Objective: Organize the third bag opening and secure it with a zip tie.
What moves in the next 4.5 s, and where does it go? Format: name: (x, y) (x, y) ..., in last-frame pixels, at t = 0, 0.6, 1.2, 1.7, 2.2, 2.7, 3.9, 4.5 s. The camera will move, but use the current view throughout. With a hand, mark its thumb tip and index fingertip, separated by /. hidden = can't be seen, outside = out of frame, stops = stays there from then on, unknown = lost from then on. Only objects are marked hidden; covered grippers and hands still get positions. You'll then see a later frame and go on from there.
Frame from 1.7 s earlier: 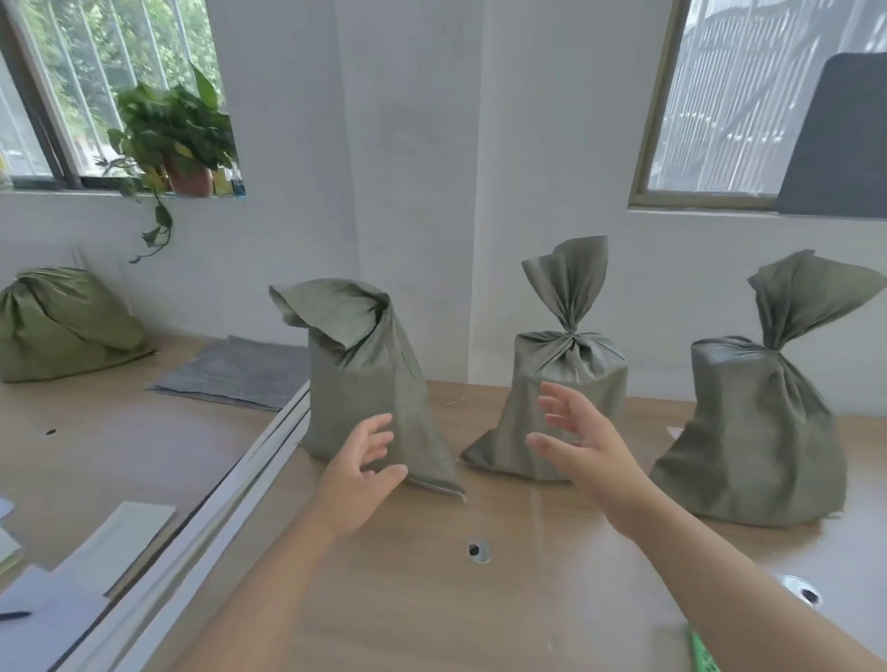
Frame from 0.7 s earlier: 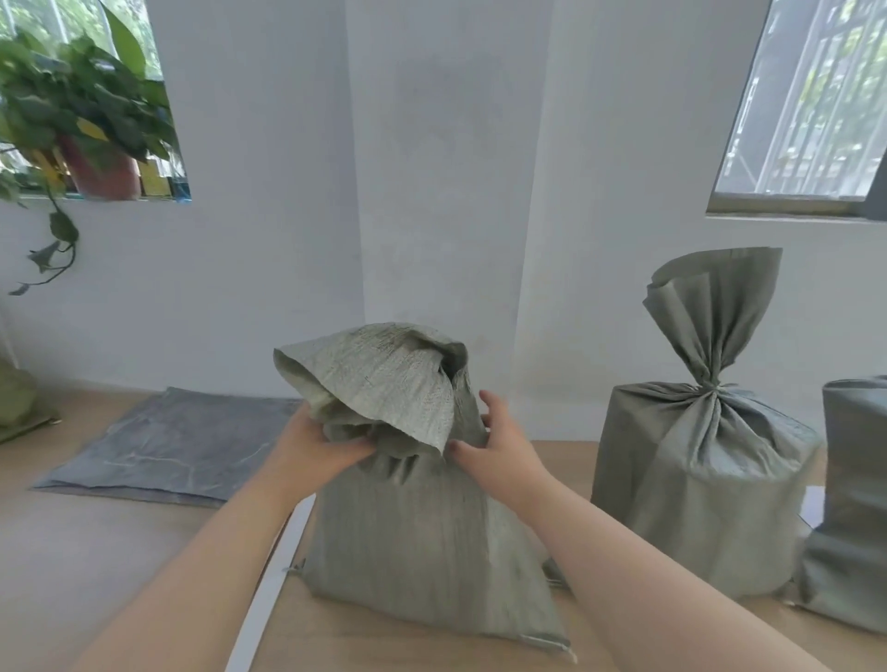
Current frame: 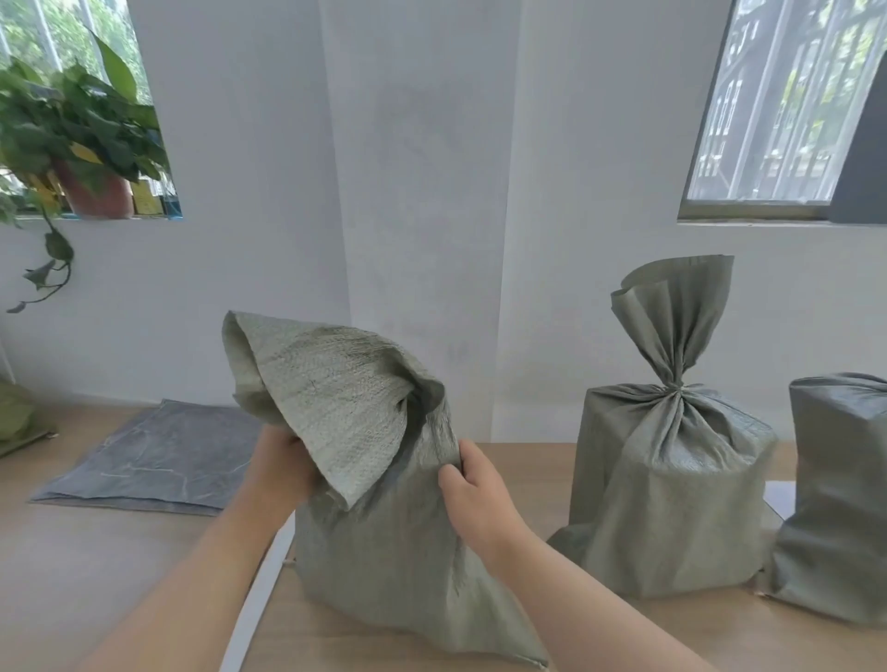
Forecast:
gray-green woven sack: (388, 506) (436, 642) outside outside outside outside hidden hidden
left hand: (303, 438)/(311, 434) (333, 467)/(360, 537) outside unknown
right hand: (448, 477)/(437, 475) (538, 661)/(508, 648) outside unknown

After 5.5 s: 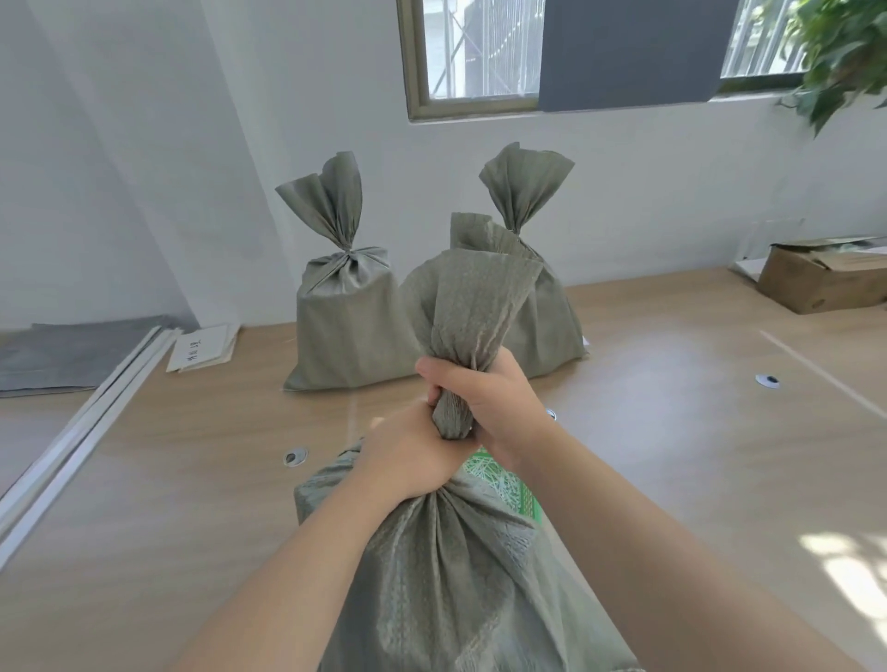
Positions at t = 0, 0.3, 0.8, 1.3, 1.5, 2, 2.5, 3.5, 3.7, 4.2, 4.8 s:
gray-green woven sack: (446, 540) (455, 526) (456, 502) (456, 485) (456, 482) (457, 480) (458, 490) (432, 488) (429, 490) (438, 503) (443, 521)
white zip tie: hidden hidden hidden hidden hidden hidden hidden (499, 376) (482, 384) (465, 397) (349, 403)
left hand: (482, 428)/(467, 427) (488, 405)/(473, 401) (482, 397)/(465, 395) (478, 393)/(460, 403) (479, 395)/(475, 405) (483, 393)/(489, 393) (480, 393)/(467, 400) (460, 377)/(454, 392) (456, 370)/(449, 363) (453, 385)/(437, 409) (450, 411)/(432, 418)
right hand: (419, 370)/(436, 376) (509, 375)/(498, 355) (577, 502)/(575, 492) (602, 537)/(591, 535) (601, 539)/(592, 537) (595, 531)/(594, 536) (601, 543)/(594, 535) (449, 386)/(456, 388) (433, 397)/(439, 399) (480, 395)/(479, 399) (450, 426)/(450, 431)

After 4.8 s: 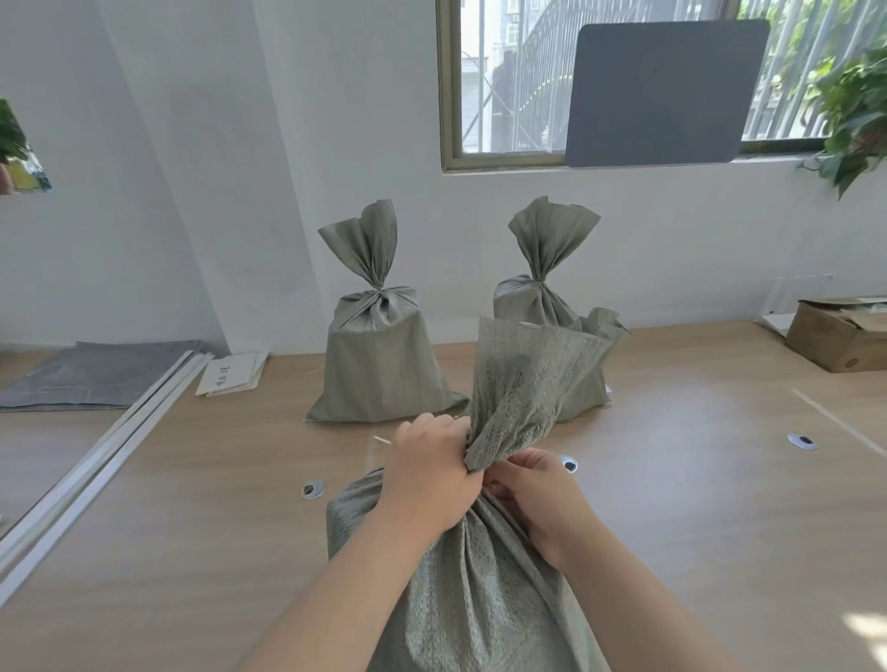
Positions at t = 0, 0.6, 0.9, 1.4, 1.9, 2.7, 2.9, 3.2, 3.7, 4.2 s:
gray-green woven sack: (471, 568) (466, 572) (459, 558) (449, 541) (439, 553) (451, 542) (448, 547) (455, 558) (448, 544) (445, 540)
white zip tie: (384, 441) (379, 442) (484, 466) (481, 460) (442, 506) (457, 481) (463, 484) (472, 489) (464, 479) (472, 473)
left hand: (480, 455)/(463, 461) (482, 449)/(464, 442) (494, 461)/(454, 436) (489, 469)/(465, 463) (459, 454)/(460, 452) (482, 458)/(472, 456) (482, 497)/(473, 484) (477, 489)/(483, 461) (472, 470)/(472, 461) (471, 471)/(471, 461)
right hand: (479, 469)/(480, 474) (485, 480)/(486, 500) (483, 488)/(478, 497) (482, 482)/(480, 481) (474, 496)/(455, 499) (467, 463)/(485, 498) (469, 477)/(479, 499) (481, 503)/(481, 496) (476, 486)/(470, 476) (479, 478)/(475, 471)

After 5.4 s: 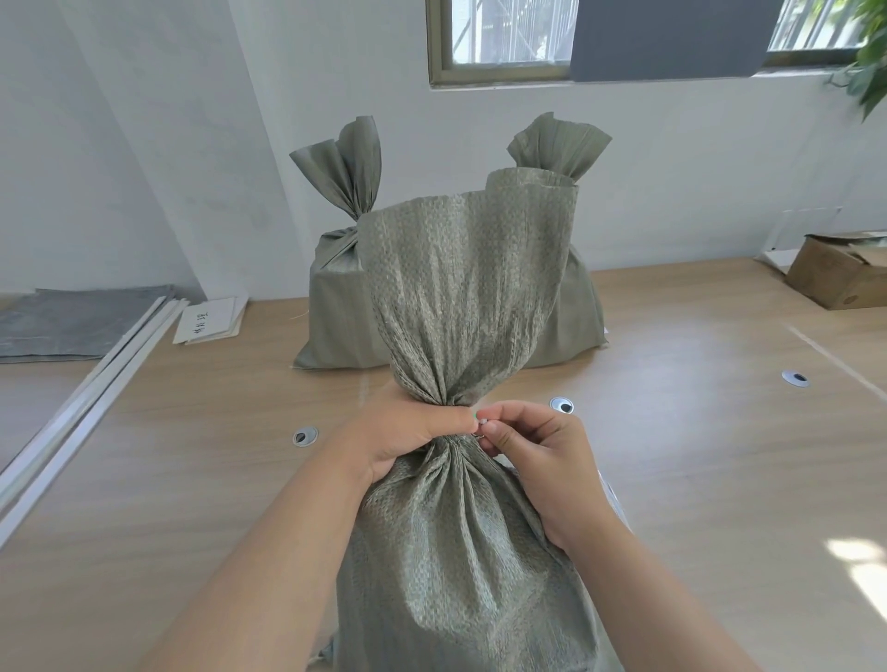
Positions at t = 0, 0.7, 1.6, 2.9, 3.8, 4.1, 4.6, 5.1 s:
gray-green woven sack: (453, 499) (456, 500) (459, 506) (454, 510) (462, 512) (458, 517) (457, 514) (455, 526)
white zip tie: (480, 424) (480, 428) hidden hidden (483, 442) (486, 441) (491, 439) (480, 443)
left hand: (473, 432)/(470, 417) (476, 434)/(474, 414) (481, 439)/(482, 413) (498, 450)/(483, 431) (474, 446)/(469, 439) (478, 452)/(482, 429) (473, 444)/(463, 441) (464, 450)/(463, 439)
right hand: (483, 427)/(476, 418) (481, 431)/(473, 422) (486, 431)/(486, 445) (480, 432)/(493, 454) (495, 441)/(485, 437) (489, 446)/(475, 444) (531, 441)/(518, 447) (474, 455)/(505, 462)

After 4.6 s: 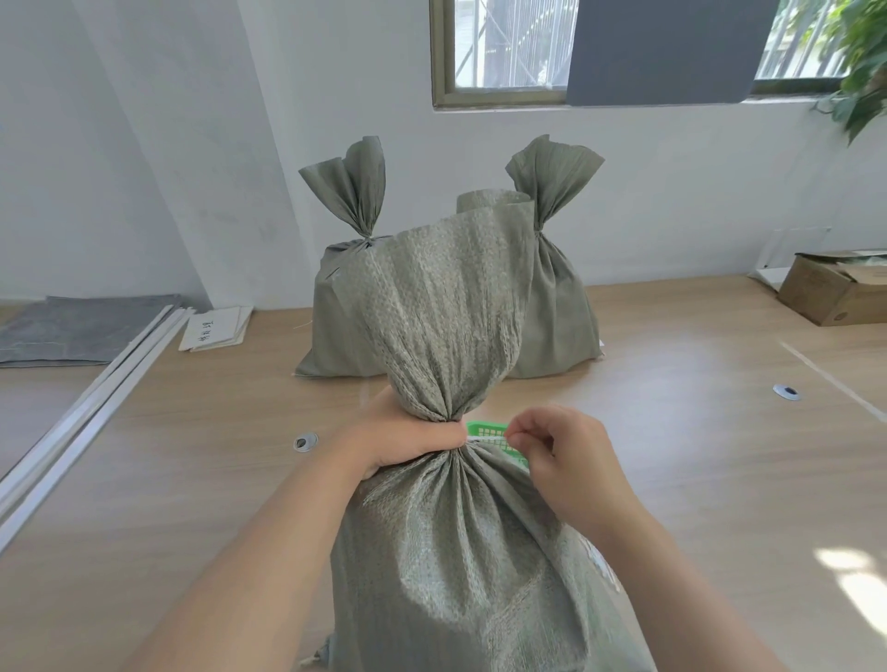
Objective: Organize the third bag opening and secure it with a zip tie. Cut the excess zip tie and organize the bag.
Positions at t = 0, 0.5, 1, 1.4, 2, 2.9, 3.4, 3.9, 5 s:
gray-green woven sack: (450, 506) (448, 517) (441, 513) (443, 519) (435, 506) (479, 530) (472, 520) (469, 520) (467, 529)
white zip tie: (484, 438) (473, 441) (462, 444) (468, 441) (477, 437) (501, 431) (494, 413) stops
red-handled scissors: hidden hidden hidden hidden outside outside outside outside (651, 565)
left hand: (466, 440)/(457, 438) (457, 446)/(458, 436) (455, 443)/(464, 434) (453, 445)/(449, 441) (456, 436)/(451, 425) (467, 427)/(453, 420) (462, 411)/(443, 402) (459, 411)/(448, 405) (461, 415)/(453, 408)
right hand: (522, 440)/(509, 445) (467, 451)/(496, 457) (484, 449)/(498, 462) (463, 449)/(489, 455) (468, 444)/(482, 431) (620, 581)/(607, 565) outside outside (642, 569)/(643, 595)

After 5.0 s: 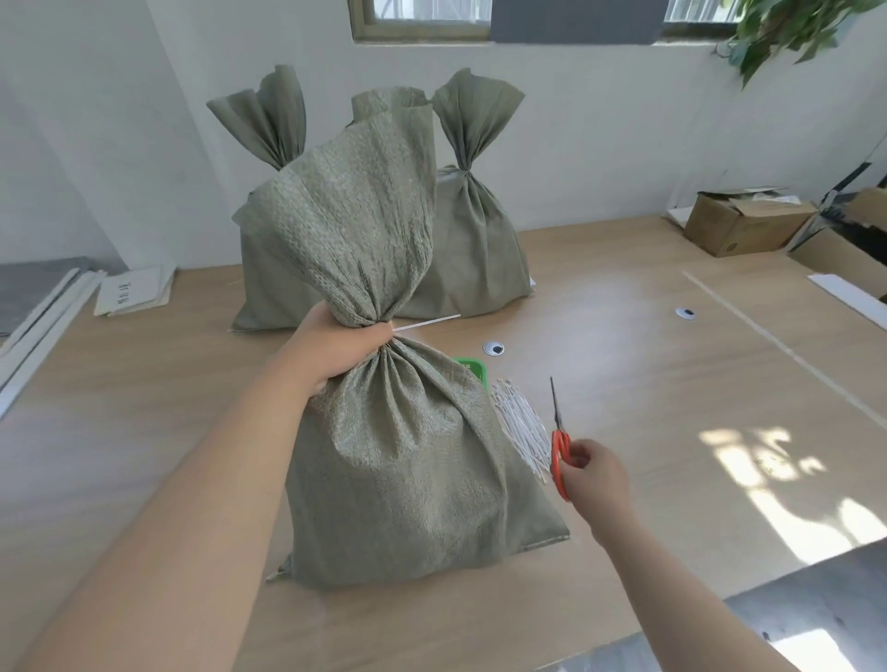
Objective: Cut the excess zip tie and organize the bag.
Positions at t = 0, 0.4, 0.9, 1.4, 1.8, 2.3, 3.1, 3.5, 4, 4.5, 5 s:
gray-green woven sack: (402, 423) (389, 420) (378, 420) (372, 425) (375, 423) (385, 417) (394, 407) (400, 403) (398, 404) (399, 408) (387, 402)
white zip tie: (423, 323) (414, 315) (411, 314) (407, 315) hidden hidden hidden hidden hidden hidden (379, 320)
red-handled scissors: (560, 441) (476, 371) (427, 386) (414, 379) (417, 374) (447, 362) (553, 494) (569, 538) (561, 555) stops
left hand: (390, 324)/(383, 321) (393, 326)/(387, 314) (387, 327)/(372, 307) (384, 331)/(374, 309) (386, 323)/(374, 304) (385, 322)/(371, 299) (389, 320)/(375, 295) (392, 322)/(375, 299) (396, 322)/(376, 301) (388, 319)/(374, 294) (325, 353)/(293, 309)
right hand: (555, 447)/(556, 467) (445, 368)/(460, 385) (400, 367)/(412, 407) (387, 356)/(404, 398) (393, 359)/(410, 396) (424, 351)/(448, 383) (557, 496)/(568, 502) (572, 550)/(585, 549) (563, 556)/(575, 560) (526, 412)/(518, 410) (447, 423)/(456, 373)

